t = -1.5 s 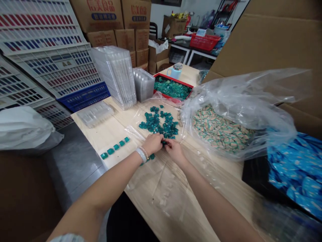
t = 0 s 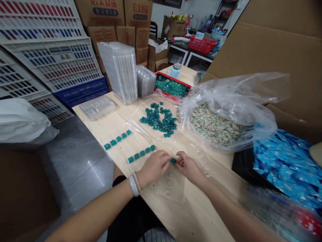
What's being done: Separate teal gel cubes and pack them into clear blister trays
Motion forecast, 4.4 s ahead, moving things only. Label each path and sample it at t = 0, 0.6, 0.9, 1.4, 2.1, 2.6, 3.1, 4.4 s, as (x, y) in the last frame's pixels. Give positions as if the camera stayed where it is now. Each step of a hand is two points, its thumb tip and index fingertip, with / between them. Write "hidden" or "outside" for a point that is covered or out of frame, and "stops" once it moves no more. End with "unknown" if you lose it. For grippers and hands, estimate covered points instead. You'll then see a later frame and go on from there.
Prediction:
teal gel cube: hidden (173, 153) (174, 159) stops
teal gel cube: hidden hidden hidden hidden (171, 132) (172, 133) (163, 129) (163, 151)
left hand: (170, 163)/(173, 162) (177, 146)/(175, 154) (171, 163)/(174, 164) (174, 135)/(173, 134) (170, 134)/(172, 132) (174, 133)/(172, 137) (164, 129)/(165, 126) (166, 156)/(168, 146)
right hand: (179, 163)/(175, 156) (176, 154)/(173, 150) (178, 171)/(172, 167) (178, 169)/(176, 167) (173, 134)/(174, 134) (173, 134)/(174, 134) (178, 94)/(176, 94) (166, 154)/(165, 155)

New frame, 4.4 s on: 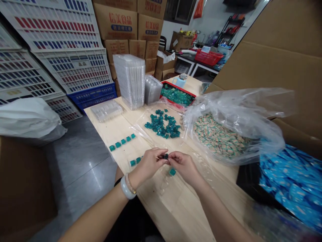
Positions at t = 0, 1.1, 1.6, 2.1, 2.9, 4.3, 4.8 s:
teal gel cube: (166, 156) (173, 170) (171, 174) (170, 177) stops
teal gel cube: hidden hidden hidden hidden (158, 169) hidden (163, 190)
left hand: (168, 161)/(170, 151) (174, 165)/(177, 173) (164, 196)/(167, 196) (167, 130)/(166, 130) (160, 172)/(164, 171) (162, 183)/(165, 184) (167, 172)/(167, 174)
right hand: (168, 159)/(167, 160) (175, 175)/(172, 170) (169, 180)/(165, 176) (169, 137)/(167, 135) (172, 177)/(172, 176) (167, 198)/(160, 193) (167, 198)/(161, 191)

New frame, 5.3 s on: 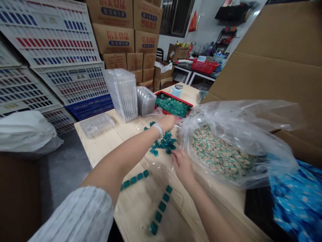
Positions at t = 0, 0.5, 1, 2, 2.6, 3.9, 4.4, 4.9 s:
teal gel cube: hidden (168, 139) (198, 172) (195, 170) stops
teal gel cube: hidden hidden hidden (189, 179) (199, 177) (202, 180) stops
teal gel cube: hidden hidden hidden hidden (177, 160) (199, 205) (201, 201) (201, 184)
left hand: (176, 118)/(175, 116) (155, 144)/(156, 143) (159, 145)/(158, 145) (175, 164)/(174, 166) (175, 162)/(176, 158) (200, 208)/(207, 209) (203, 201)/(199, 205) (161, 155)/(161, 151)
right hand: (172, 153)/(168, 150) (170, 142)/(169, 138) (200, 175)/(196, 171) (195, 181)/(192, 176) (202, 180)/(199, 172) (199, 203)/(199, 207) (202, 208)/(200, 201) (203, 187)/(199, 185)

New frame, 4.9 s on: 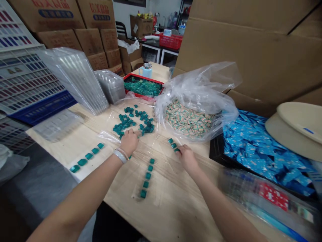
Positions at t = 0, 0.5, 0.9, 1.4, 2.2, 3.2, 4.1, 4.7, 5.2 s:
teal gel cube: hidden (150, 141) (163, 155) (173, 163) (182, 155) (184, 159) stops
teal gel cube: hidden (148, 148) (157, 160) hidden hidden (177, 164) (180, 170) (176, 178) (175, 175)
left hand: (139, 138)/(139, 134) (152, 141)/(154, 143) (165, 149)/(166, 154) (170, 163)/(177, 163) (175, 171)/(181, 167) (176, 163)/(179, 162) (176, 169)/(181, 168) (174, 177)/(179, 179) (178, 172)/(175, 178)
right hand: (179, 151)/(176, 151) (165, 148)/(162, 142) (165, 155)/(163, 157) (176, 164)/(176, 169) (182, 156)/(182, 157) (185, 163)/(183, 160) (181, 171)/(182, 173) (180, 180)/(181, 181) (179, 179)/(177, 173)

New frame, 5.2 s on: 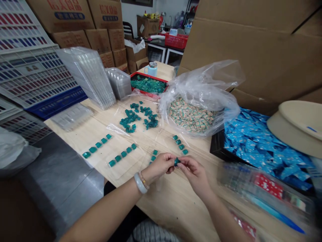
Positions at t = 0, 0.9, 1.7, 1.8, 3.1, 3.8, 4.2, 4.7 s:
teal gel cube: (150, 170) (150, 170) (150, 170) (150, 170) (150, 170) (150, 170) (150, 170) (156, 176)
teal gel cube: (176, 138) (176, 138) (185, 162) (190, 164) (265, 192) (272, 182) (302, 198) hidden
teal gel cube: (179, 142) (179, 142) (191, 167) (197, 170) (288, 205) (304, 198) outside hidden
teal gel cube: (182, 147) (182, 147) (198, 173) (204, 176) (302, 214) outside outside hidden
teal gel cube: (185, 152) (185, 152) (199, 172) (211, 185) (298, 214) outside outside hidden
teal gel cube: (177, 161) (190, 157) (207, 180) (223, 195) outside outside outside outside
clear blister tray for cubes: (183, 147) (183, 147) (198, 174) (216, 193) (305, 210) outside outside outside
blister tray with red packet and blue pen: (267, 190) (267, 190) (267, 190) (267, 190) (267, 190) (296, 196) outside (260, 240)
left hand: (179, 159)/(176, 164) (165, 152)/(166, 141) (207, 199)/(207, 201) (215, 201)/(213, 202) (283, 198)/(282, 180) (303, 193)/(284, 172) (314, 198)/(291, 175) (158, 199)/(160, 189)
right hand: (180, 165)/(178, 161) (189, 158)/(186, 158) (209, 194)/(201, 185) (222, 207)/(213, 196) outside outside outside outside/(283, 224)

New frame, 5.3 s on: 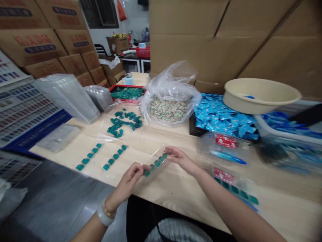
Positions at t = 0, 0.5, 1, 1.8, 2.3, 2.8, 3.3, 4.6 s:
teal gel cube: (161, 159) (248, 153) (234, 150) (245, 147) (266, 126) (254, 188) (248, 186) (248, 186)
teal gel cube: (165, 155) (258, 157) (241, 153) (252, 149) (278, 127) (265, 191) (256, 189) (256, 189)
teal gel cube: (157, 163) (238, 150) (226, 148) (236, 145) (254, 125) (244, 185) (238, 184) (238, 184)
teal gel cube: (152, 167) (229, 147) (219, 146) (229, 143) (243, 124) (233, 182) (229, 181) (229, 181)
teal gel cube: (147, 173) (222, 144) (214, 143) (222, 140) (235, 122) (225, 179) (221, 179) (221, 179)
clear blister tray for cubes: (156, 163) (237, 149) (226, 146) (235, 144) (255, 126) (242, 182) (238, 183) (238, 183)
blister tray with red packet and blue pen: (227, 147) (227, 147) (227, 147) (238, 144) (258, 127) (243, 184) (237, 182) (237, 182)
small beige and green packet: hidden hidden hidden hidden (247, 142) (247, 142) (247, 142) (253, 125)
left hand: (140, 171)/(142, 175) (223, 139)/(221, 137) (216, 141)/(216, 135) (230, 133)/(225, 130) (237, 119)/(239, 117) (229, 170)/(225, 165) (242, 150)/(244, 147) (255, 128)/(252, 131)
right hand: (168, 158)/(166, 149) (262, 155)/(258, 155) (251, 149)/(245, 145) (263, 143)/(255, 141) (290, 127)/(278, 126) (271, 180)/(264, 176) (250, 143)/(246, 141) (250, 142)/(246, 142)

